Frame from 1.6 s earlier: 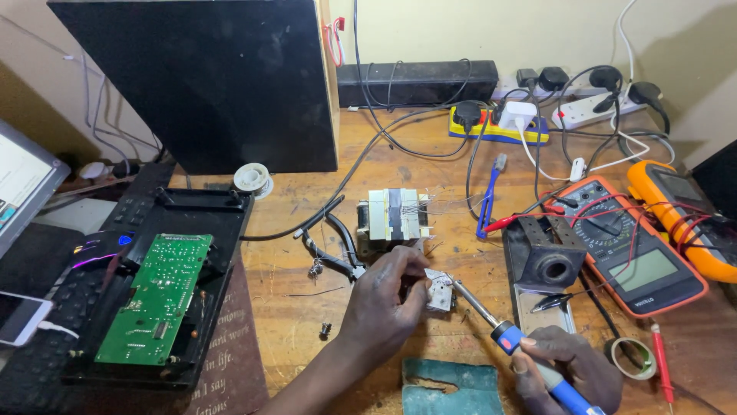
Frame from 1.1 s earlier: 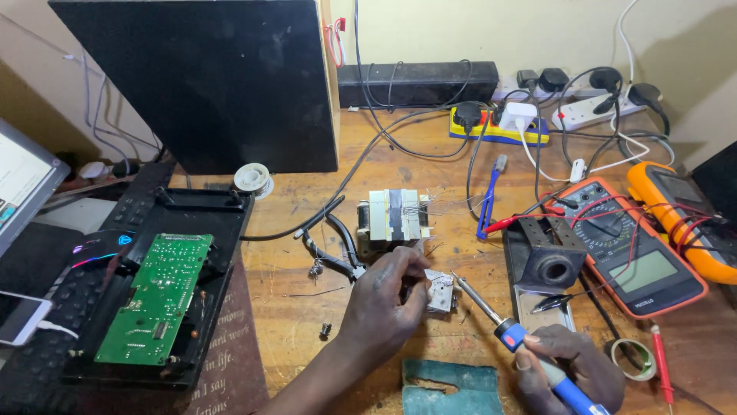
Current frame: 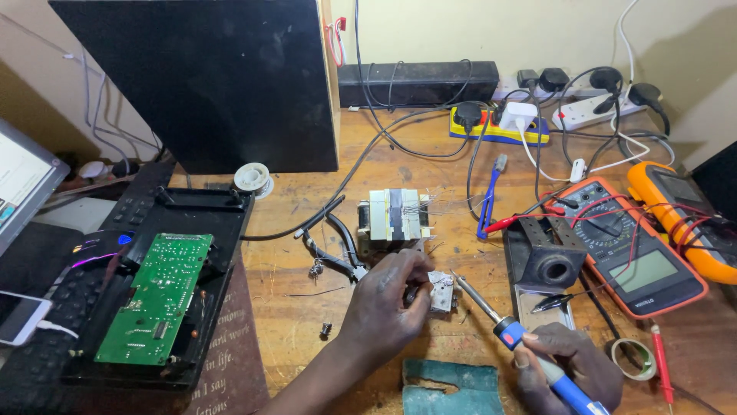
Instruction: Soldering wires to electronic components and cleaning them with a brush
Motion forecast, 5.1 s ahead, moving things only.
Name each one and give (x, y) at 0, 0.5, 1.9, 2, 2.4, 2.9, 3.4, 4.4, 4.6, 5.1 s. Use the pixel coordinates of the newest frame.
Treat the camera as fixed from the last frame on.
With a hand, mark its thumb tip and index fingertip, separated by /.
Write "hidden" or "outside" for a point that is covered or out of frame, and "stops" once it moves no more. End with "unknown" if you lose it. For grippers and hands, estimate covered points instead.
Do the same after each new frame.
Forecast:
blue and grey soldering iron: (510, 333) (516, 336) (513, 337) (513, 336) (511, 339) (517, 338) (526, 333) (596, 326) (620, 336) (533, 331)
thin wire: (430, 254) (430, 254) (429, 255) (429, 254) (429, 255) (429, 255) (428, 257) (426, 260) (424, 262) (414, 253)
left hand: (423, 285)/(430, 273) (425, 282)/(428, 272) (423, 283)/(427, 272) (423, 283)/(427, 273) (423, 283)/(427, 272) (423, 282)/(426, 271) (424, 278)/(425, 269) (422, 278)/(424, 269) (421, 275)/(422, 267) (408, 268)/(402, 255)
right hand: (519, 346)/(528, 338) (530, 352)/(538, 338) (521, 352)/(531, 340) (521, 352)/(531, 340) (521, 355)/(528, 345) (526, 354)/(537, 343) (539, 352)/(549, 338) (614, 353)/(629, 352) (650, 357)/(659, 354) (561, 357)/(564, 341)

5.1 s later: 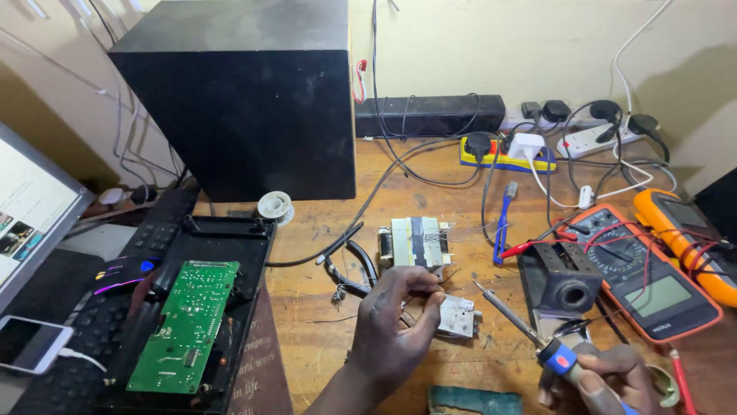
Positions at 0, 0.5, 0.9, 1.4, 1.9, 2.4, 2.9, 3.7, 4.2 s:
blue and grey soldering iron: (557, 356) (548, 358) (545, 357) (549, 357) (548, 358) (549, 354) (555, 349) (537, 354) (537, 354)
right hand: (587, 382)/(588, 366) (572, 381)/(577, 366) (571, 380)/(572, 366) (576, 379)/(577, 364) (574, 383)/(572, 363) (574, 378)/(575, 361) (580, 373)/(582, 355) (556, 373)/(564, 361) (556, 372)/(564, 361)

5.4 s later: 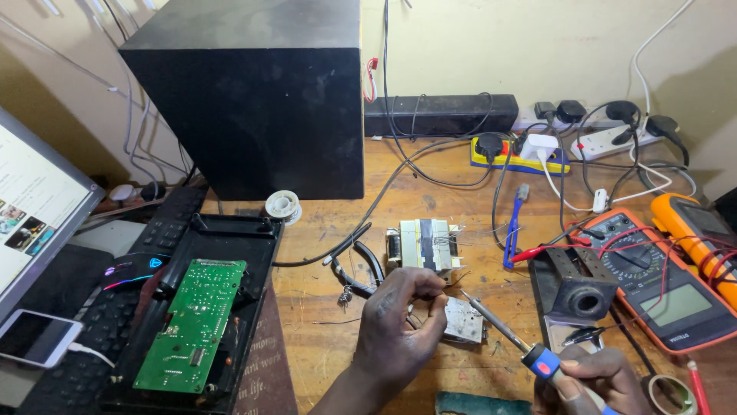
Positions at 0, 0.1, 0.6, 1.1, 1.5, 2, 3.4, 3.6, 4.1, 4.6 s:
blue and grey soldering iron: (542, 362) (543, 362) (544, 361) (544, 361) (544, 360) (544, 363) (519, 266) (519, 266) (516, 265) (505, 269)
thin wire: (451, 286) (451, 286) (451, 287) (451, 286) (452, 286) (452, 286) (457, 302) (456, 305) hidden hidden
left hand: (440, 298)/(440, 289) (440, 298)/(442, 289) (441, 299)/(443, 289) (441, 299)/(443, 290) (441, 299)/(443, 290) (441, 300)/(443, 290) (453, 313)/(455, 304) (454, 312)/(454, 304) (468, 311)/(470, 295) (467, 314)/(460, 316)
right hand: (561, 382)/(567, 370) (561, 380)/(567, 369) (566, 383)/(570, 368) (565, 384)/(570, 367) (565, 382)/(569, 367) (564, 383)/(570, 370) (493, 313)/(536, 279) (496, 320)/(535, 275) (485, 321)/(527, 280) (481, 319)/(522, 283)

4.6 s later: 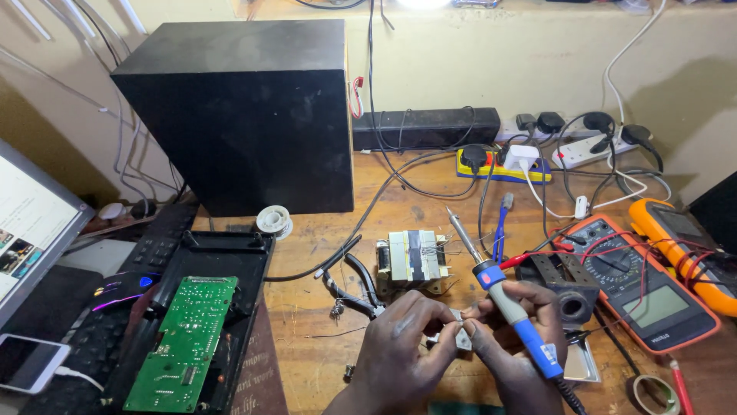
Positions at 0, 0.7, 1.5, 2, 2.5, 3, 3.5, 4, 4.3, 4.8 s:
blue and grey soldering iron: (491, 277) (505, 353) (493, 353) (503, 350) (505, 351) (505, 349) (502, 350) (512, 344) (540, 340) hidden
left hand: (455, 322)/(448, 324) (401, 289)/(402, 296) (405, 293)/(407, 302) (408, 293)/(411, 298) (408, 296)/(414, 301) (410, 297)/(414, 304) (412, 297)/(415, 298) (408, 296)/(412, 298) (410, 293)/(410, 299) (417, 292)/(413, 300)
right hand: (470, 326)/(507, 290) (512, 372)/(528, 370) (496, 367)/(513, 369) (512, 365)/(526, 365) (516, 367)/(529, 363) (516, 365)/(529, 361) (511, 365)/(524, 363) (522, 361)/(534, 357) (556, 365)/(571, 352) unknown

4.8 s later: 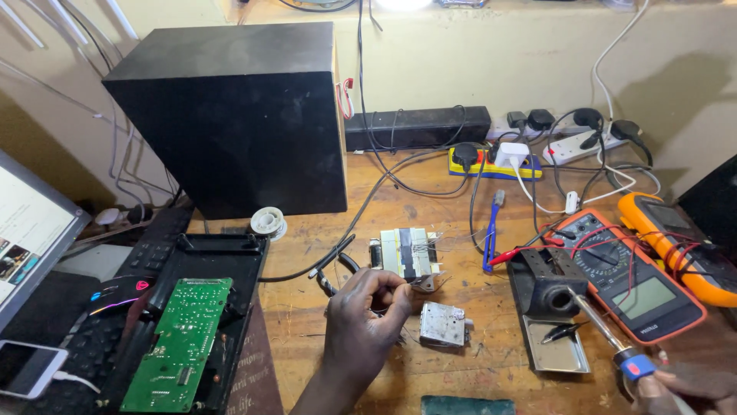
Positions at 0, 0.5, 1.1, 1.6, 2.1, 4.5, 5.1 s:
blue and grey soldering iron: hidden hidden (474, 279) (483, 311) (462, 295) (492, 324) (501, 333)
thin wire: (415, 281) (396, 257) (389, 236) (382, 232) stops
left hand: (404, 289)/(401, 297) (386, 266)/(384, 274) (376, 244)/(376, 241) (371, 240)/(369, 236) stops

